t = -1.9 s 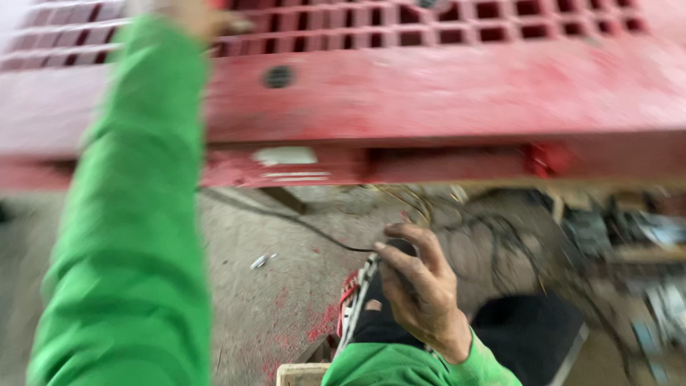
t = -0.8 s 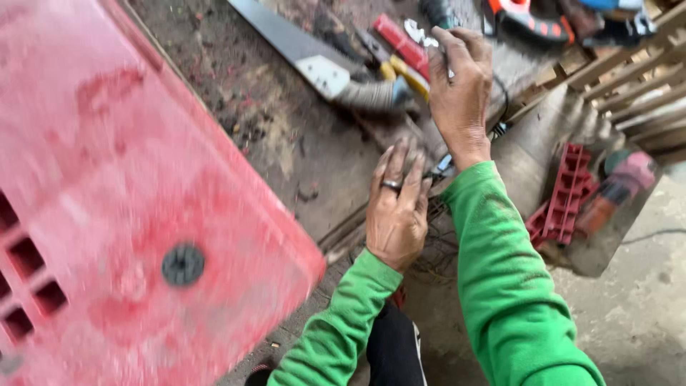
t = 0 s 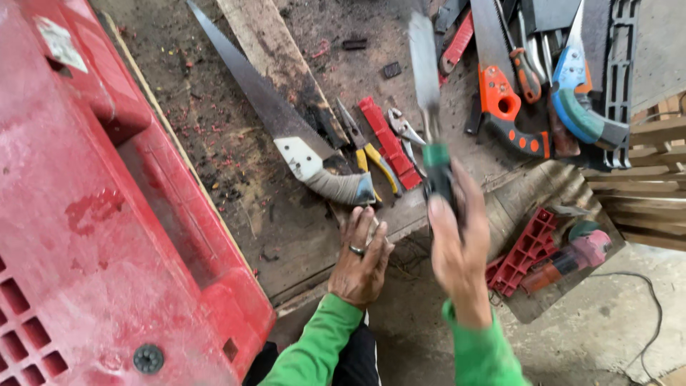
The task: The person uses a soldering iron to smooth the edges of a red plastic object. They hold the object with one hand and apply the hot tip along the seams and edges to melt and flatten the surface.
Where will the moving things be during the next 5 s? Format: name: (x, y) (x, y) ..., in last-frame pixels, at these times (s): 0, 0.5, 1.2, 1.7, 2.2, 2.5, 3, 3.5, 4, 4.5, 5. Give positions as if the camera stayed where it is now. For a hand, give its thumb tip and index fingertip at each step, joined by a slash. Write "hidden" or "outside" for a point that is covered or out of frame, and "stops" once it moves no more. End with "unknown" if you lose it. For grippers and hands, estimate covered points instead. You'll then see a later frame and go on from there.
soldering iron with green and black taped handle: (435, 155) outside outside outside outside outside outside outside outside outside outside
left hand: (391, 247)/(387, 223) outside outside outside outside outside (139, 385)/(133, 375) outside/(129, 378) (128, 385)/(115, 379) (135, 384)/(131, 375) (156, 367)/(152, 354)
right hand: (442, 199)/(459, 162) outside/(416, 382) outside outside outside outside outside outside outside outside outside

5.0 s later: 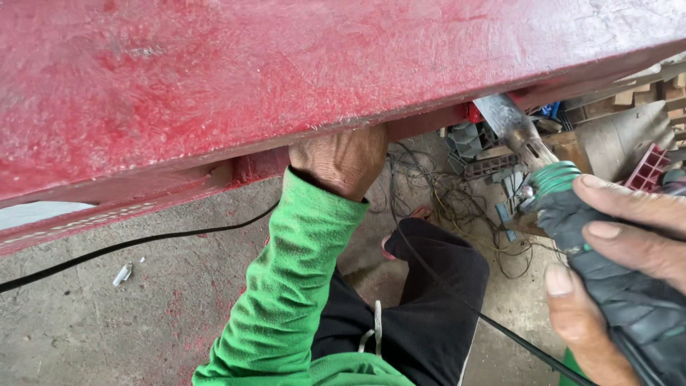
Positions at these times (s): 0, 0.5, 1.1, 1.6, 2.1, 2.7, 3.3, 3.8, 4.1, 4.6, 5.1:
soldering iron with green and black taped handle: (555, 179) (537, 131) (506, 124) (514, 144) (521, 164) (519, 177) (523, 181) (520, 198) (517, 209) (539, 254) (531, 243)
left hand: (368, 121)/(366, 104) (370, 117)/(370, 83) (375, 117)/(375, 81) (376, 123)/(372, 90) (377, 123)/(373, 93) (374, 122)/(372, 97) (373, 123)/(368, 98) (371, 119)/(365, 97) (382, 133)/(380, 108) (511, 311)/(544, 332) (511, 300)/(541, 293)
right hand: (547, 256)/(592, 226) (536, 214)/(574, 190) (495, 207)/(535, 163) (506, 224)/(538, 179) (516, 244)/(542, 203) (510, 260)/(543, 217) (514, 264)/(545, 220) (501, 276)/(541, 245) (490, 289)/(522, 255) (521, 320)/(555, 298) (522, 319)/(551, 302)

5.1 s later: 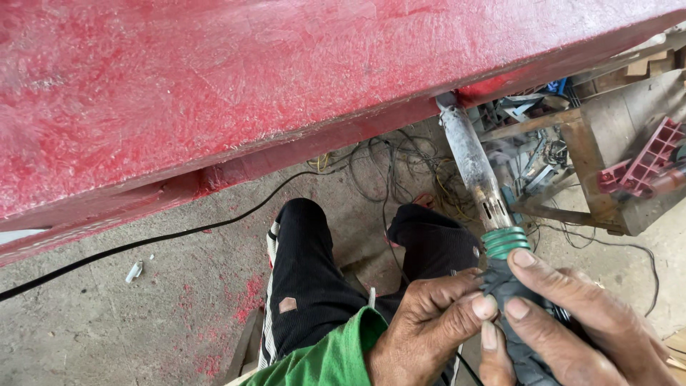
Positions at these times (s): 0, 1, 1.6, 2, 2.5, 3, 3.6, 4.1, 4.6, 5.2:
soldering iron with green and black taped handle: (505, 241) (495, 255) (505, 251) (507, 229) (481, 173) (471, 126) (485, 119) (523, 130) (521, 141) (512, 114)
left hand: (482, 301)/(516, 292) (471, 305)/(487, 308) (480, 300)/(495, 302) (483, 282)/(498, 290) (454, 230)/(466, 247) (443, 191)/(456, 203) (464, 178)/(480, 194) (501, 200)/(528, 219) (506, 210)/(526, 227) (490, 187)/(509, 207)
right hand: (496, 319)/(521, 304) (468, 323)/(498, 303) (484, 316)/(512, 306) (484, 310)/(513, 286) (460, 247)/(475, 229) (450, 207)/(485, 178) (489, 204)/(522, 153) (547, 221)/(574, 168) (551, 233)/(585, 199) (526, 207)/(563, 176)

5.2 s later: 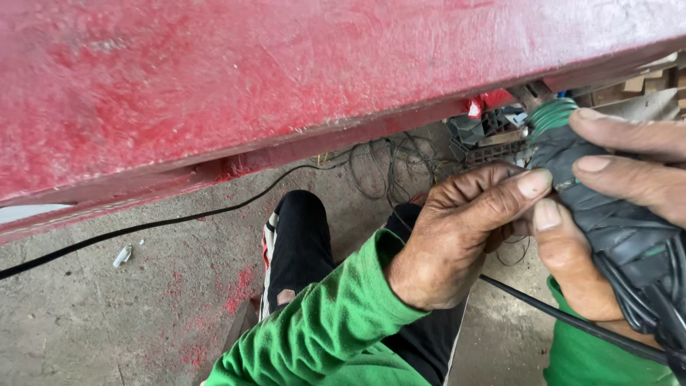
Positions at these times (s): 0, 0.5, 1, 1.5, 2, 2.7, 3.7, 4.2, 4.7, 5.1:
soldering iron with green and black taped handle: (552, 118) (560, 125) (573, 153) (570, 207) (570, 187) (570, 162) (561, 162) (548, 134) (544, 119) (547, 129)
left hand: (524, 190)/(540, 211) (532, 194)/(554, 211) (546, 223)/(568, 244) (549, 274)/(559, 299) (548, 253)/(559, 278) (546, 228)/(565, 252) (407, 125)/(403, 102) (409, 122)/(401, 101) (413, 125)/(407, 98) (413, 126)/(406, 98)
right hand: (556, 211)/(599, 183) (574, 213)/(612, 171) (588, 254)/(629, 215) (594, 313)/(625, 275) (585, 278)/(619, 246) (584, 254)/(616, 221) (559, 242)/(602, 215) (551, 219)/(593, 196) (541, 210)/(582, 184) (553, 218)/(589, 184)

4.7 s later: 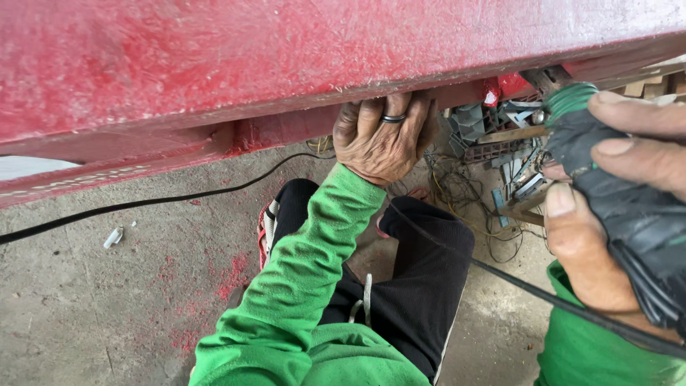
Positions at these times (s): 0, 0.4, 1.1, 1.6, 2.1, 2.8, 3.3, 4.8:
soldering iron with green and black taped handle: (571, 104) (573, 114) (588, 191) (589, 135) (573, 109) (580, 175) (580, 167) (568, 215)
right hand: (561, 197)/(605, 171) (573, 204)/(612, 171) (590, 274)/(630, 226) (590, 221)/(629, 191) (571, 197)/(614, 161) (575, 261)/(617, 233) (579, 251)/(622, 229) (551, 301)/(601, 271)

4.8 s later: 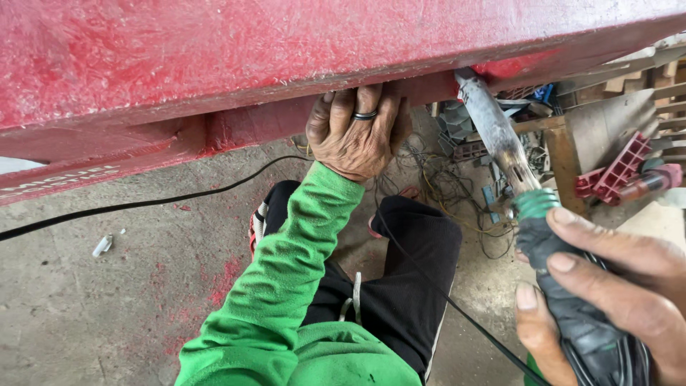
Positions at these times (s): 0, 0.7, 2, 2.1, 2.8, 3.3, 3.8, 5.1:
soldering iron with green and black taped handle: (536, 204) (514, 232) (493, 247) (492, 245) (482, 279) (469, 264) (485, 226) (526, 171)
left hand: (398, 103)/(389, 76) (398, 102)/(393, 68) (493, 266)/(508, 250) (492, 265)/(506, 249) (492, 304)/(494, 279) (484, 286)/(482, 267) (495, 241)/(500, 236) (507, 190)/(545, 199)
right hand: (523, 289)/(567, 257) (491, 297)/(516, 285) (474, 289)/(494, 286) (475, 291)/(490, 287) (476, 317)/(501, 293) (468, 291)/(472, 250) (502, 281)/(500, 229) (506, 271)/(548, 212)

